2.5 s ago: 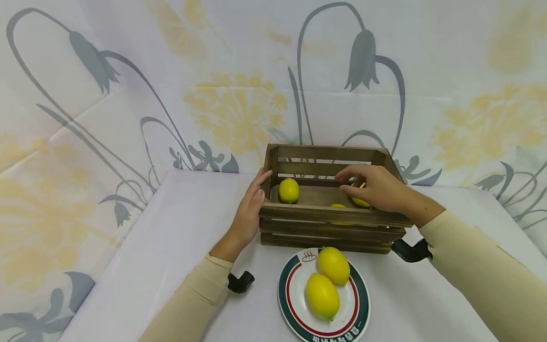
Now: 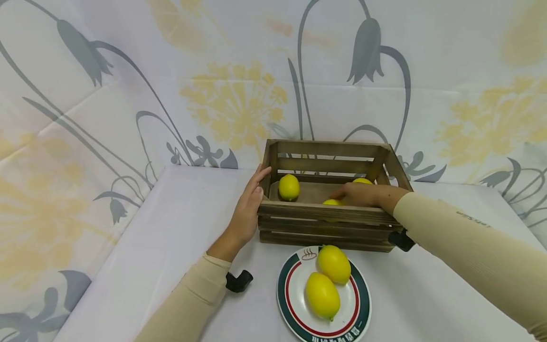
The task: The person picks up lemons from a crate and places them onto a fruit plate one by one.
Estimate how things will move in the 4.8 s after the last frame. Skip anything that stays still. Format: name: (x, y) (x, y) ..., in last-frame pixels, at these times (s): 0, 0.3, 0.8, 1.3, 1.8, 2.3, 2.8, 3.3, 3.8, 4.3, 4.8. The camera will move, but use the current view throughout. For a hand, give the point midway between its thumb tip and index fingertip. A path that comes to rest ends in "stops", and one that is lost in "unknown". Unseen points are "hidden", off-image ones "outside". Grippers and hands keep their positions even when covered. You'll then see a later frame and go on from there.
yellow lemon: (333, 204) (333, 204) (336, 204) (337, 204) (334, 203) (335, 201) (334, 187) (332, 174) (331, 181) (328, 201) (322, 221)
right hand: (333, 205) (334, 206) (338, 205) (338, 206) (335, 204) (337, 199) (335, 186) (336, 175) (336, 183) (336, 206) (329, 225)

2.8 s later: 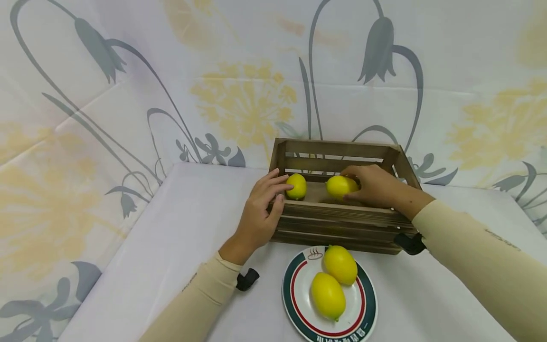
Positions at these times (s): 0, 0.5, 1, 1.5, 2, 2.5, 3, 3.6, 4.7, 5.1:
yellow lemon: (342, 187) (341, 174) (340, 180) (337, 201) (330, 221) (323, 237) (320, 246) (315, 252) (318, 256) (318, 256)
right hand: (343, 186) (345, 175) (345, 183) (345, 206) (337, 225) (330, 241) (325, 248) (319, 254) stops

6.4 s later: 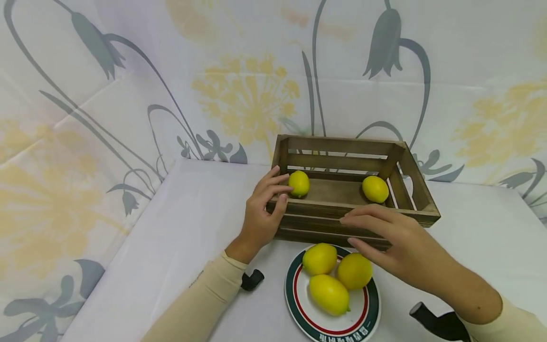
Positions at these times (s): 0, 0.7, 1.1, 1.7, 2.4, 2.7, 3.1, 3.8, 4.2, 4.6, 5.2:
yellow lemon: (374, 189) (374, 189) (374, 189) (374, 189) (374, 189) (374, 189) (374, 189) (374, 189) (371, 189) (367, 189) (358, 190)
right hand: (348, 233) (359, 171) (355, 150) (351, 148) (353, 157) (355, 163) (357, 168) (363, 178) (370, 184) (370, 186) (357, 191)

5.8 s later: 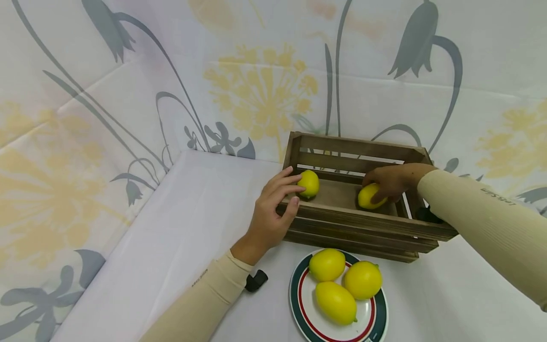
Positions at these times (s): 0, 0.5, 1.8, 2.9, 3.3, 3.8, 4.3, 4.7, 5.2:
yellow lemon: (373, 196) (371, 196) (371, 172) (369, 174) (366, 175) (363, 176) (364, 176) (359, 180) (352, 198)
right hand: (368, 196) (365, 196) (365, 172) (364, 173) (363, 175) (361, 176) (360, 177) (357, 179) (350, 198)

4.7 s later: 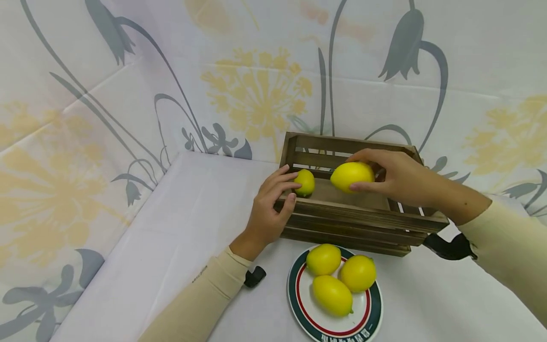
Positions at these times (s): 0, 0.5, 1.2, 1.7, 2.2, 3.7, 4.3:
yellow lemon: (352, 178) (345, 194) (325, 250) (309, 268) (298, 277) (308, 281) (308, 281)
right hand: (351, 177) (343, 195) (323, 245) (305, 267) (294, 277) (323, 238) (339, 161)

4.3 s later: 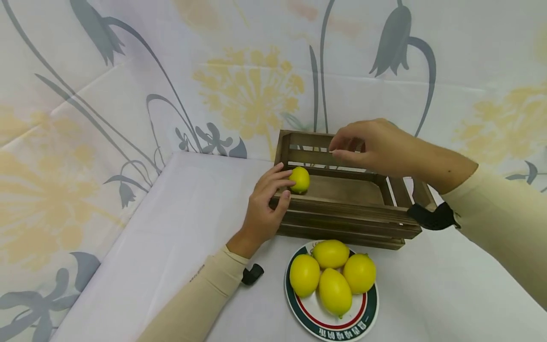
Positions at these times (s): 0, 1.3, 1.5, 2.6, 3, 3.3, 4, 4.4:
right hand: (332, 157) (306, 169) (305, 173) (301, 178) (300, 181) (297, 183) (307, 181) unknown

